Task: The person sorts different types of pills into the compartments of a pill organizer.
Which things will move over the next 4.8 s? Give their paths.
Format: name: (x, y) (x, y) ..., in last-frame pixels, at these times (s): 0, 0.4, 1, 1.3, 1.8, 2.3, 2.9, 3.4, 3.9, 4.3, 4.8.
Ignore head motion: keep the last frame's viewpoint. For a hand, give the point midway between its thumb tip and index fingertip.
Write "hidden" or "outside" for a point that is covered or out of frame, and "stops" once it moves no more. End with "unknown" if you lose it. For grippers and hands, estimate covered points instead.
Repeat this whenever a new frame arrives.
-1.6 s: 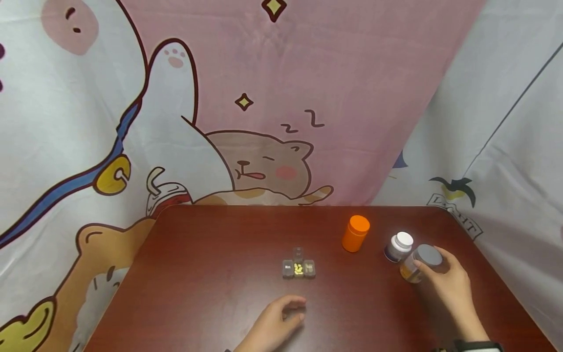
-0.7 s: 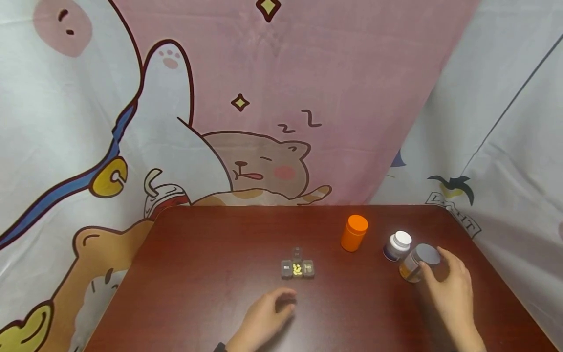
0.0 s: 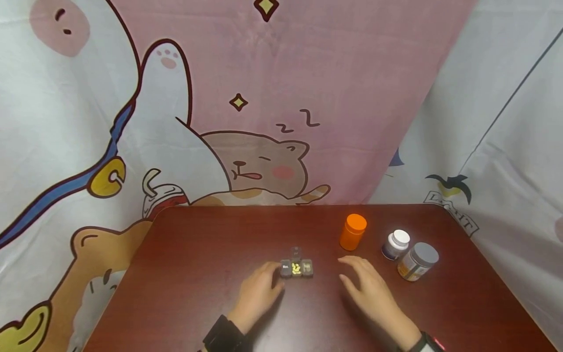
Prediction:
translucent three-compartment pill organizer: (296, 268) (296, 267) (295, 269) (294, 269) (293, 268) (292, 268) (286, 268) (284, 269) (294, 266) stops
right hand: (341, 272) (310, 269) (294, 257) (294, 267) (296, 283) (295, 280) (287, 273) (282, 272) (283, 274) (283, 272) (281, 254)

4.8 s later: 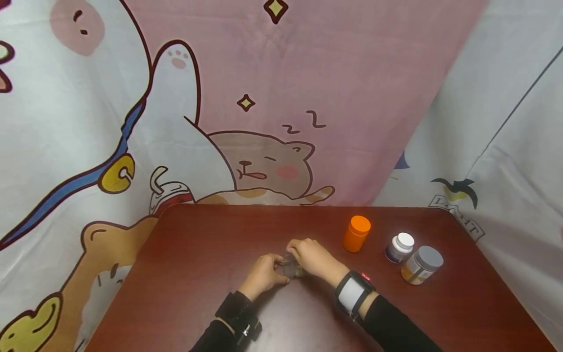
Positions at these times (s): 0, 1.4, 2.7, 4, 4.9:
white pill bottle with dark label: (399, 249) hidden (373, 270) (300, 320) (305, 311)
white bottle cap: (406, 241) (406, 241) (376, 260) (307, 311) (309, 304)
left hand: (285, 276) (273, 290) (272, 329) (310, 321) (311, 315)
right hand: (285, 254) (383, 245) (379, 261) (307, 313) (304, 307)

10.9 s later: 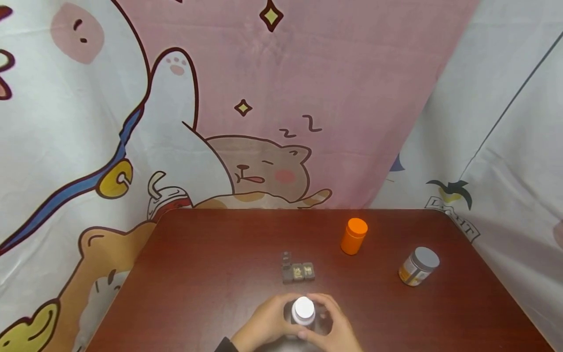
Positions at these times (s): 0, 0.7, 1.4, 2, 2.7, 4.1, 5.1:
white bottle cap: (304, 308) (304, 309) (304, 307) (304, 307) (304, 307) (385, 304) (383, 306)
right hand: (302, 318) (297, 317) (301, 311) (304, 318) (300, 313) (386, 306) (357, 309)

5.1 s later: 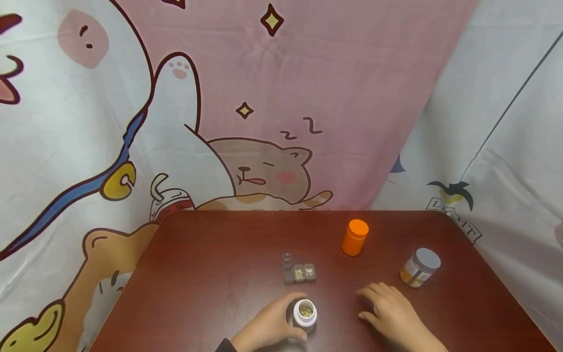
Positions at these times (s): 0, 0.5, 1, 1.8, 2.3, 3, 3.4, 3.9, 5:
white pill bottle with dark label: (304, 316) (305, 316) (304, 316) (309, 272) (303, 268) (299, 267) (299, 268) (296, 268) (310, 269)
left hand: (306, 320) (278, 279) (285, 276) stops
right hand: (358, 310) (313, 317) (301, 323) (304, 276) (300, 270) (299, 268) (298, 268) (295, 268) (308, 270)

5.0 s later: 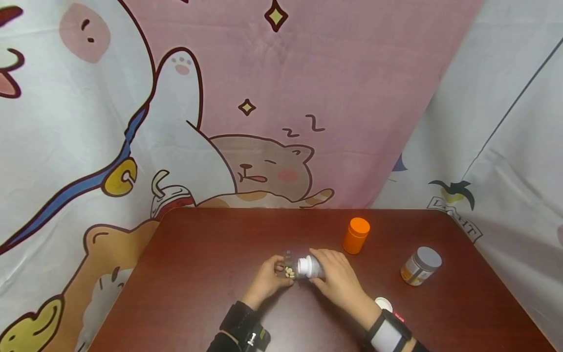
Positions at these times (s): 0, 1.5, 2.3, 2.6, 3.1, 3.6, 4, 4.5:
white pill bottle with dark label: (311, 267) (311, 314) stops
white bottle cap: (384, 305) (384, 305) (384, 305) (384, 305) (379, 307) (343, 293) (318, 295) (314, 305)
left hand: (289, 276) (288, 276) (295, 302) (307, 316) (314, 321) stops
right hand: (309, 268) (307, 322) (350, 312) (366, 313) (370, 311) (338, 293) (323, 306) (311, 311)

